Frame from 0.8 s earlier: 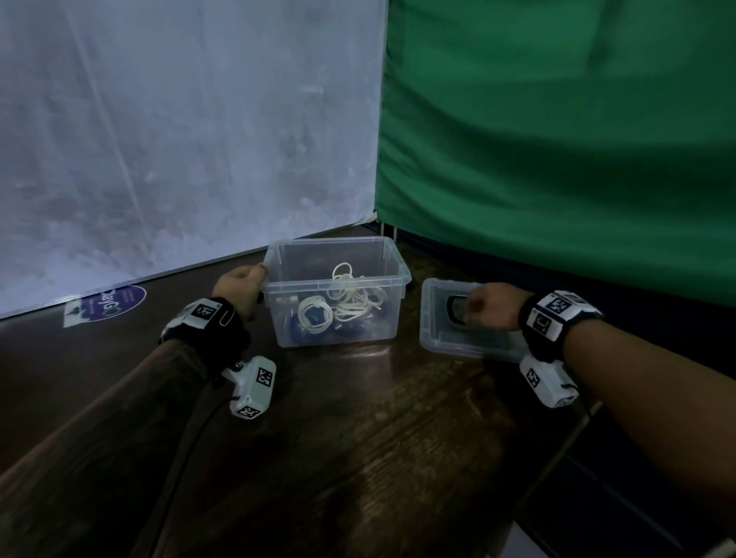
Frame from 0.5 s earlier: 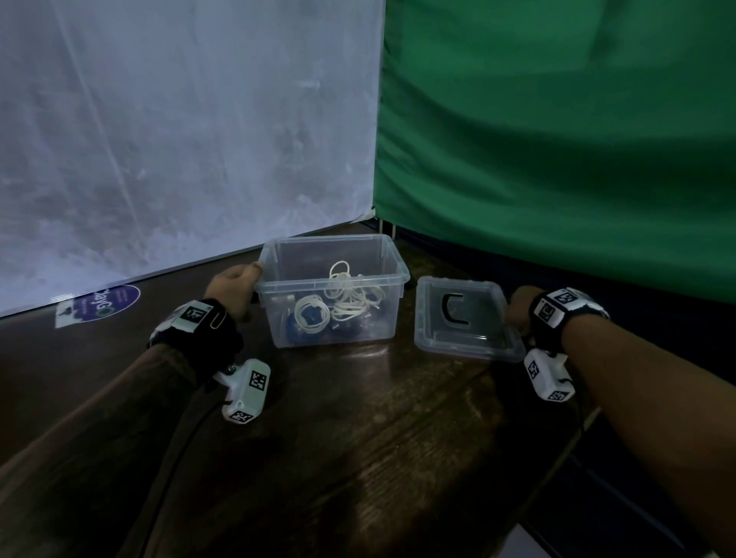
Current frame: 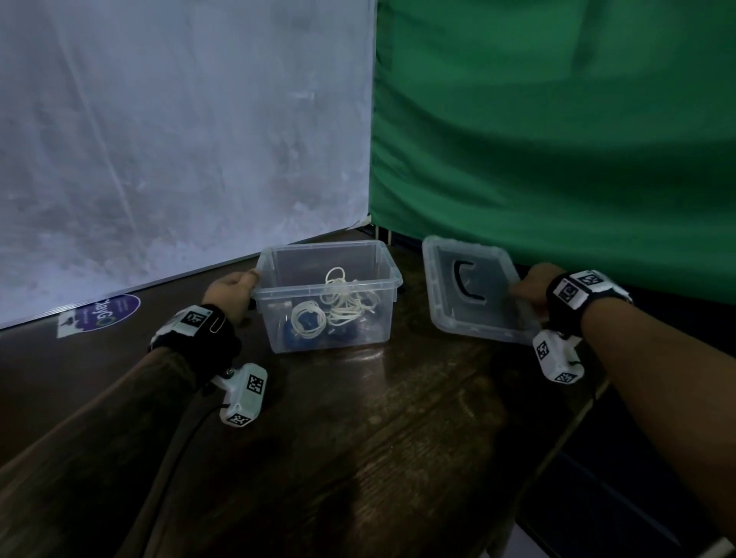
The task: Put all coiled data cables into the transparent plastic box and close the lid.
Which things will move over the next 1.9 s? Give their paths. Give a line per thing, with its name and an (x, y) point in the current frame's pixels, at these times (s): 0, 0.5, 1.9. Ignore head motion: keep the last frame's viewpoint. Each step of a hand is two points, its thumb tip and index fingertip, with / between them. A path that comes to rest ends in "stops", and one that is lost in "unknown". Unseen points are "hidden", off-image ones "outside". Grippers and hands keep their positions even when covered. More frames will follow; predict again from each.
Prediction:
transparent plastic lid with black handle: (480, 289) (391, 226) (328, 265)
left hand: (258, 267)/(262, 277) (262, 193)/(260, 208) (272, 270)/(262, 296)
right hand: (508, 294)/(525, 301) (425, 205)/(423, 207) (384, 266)/(382, 275)

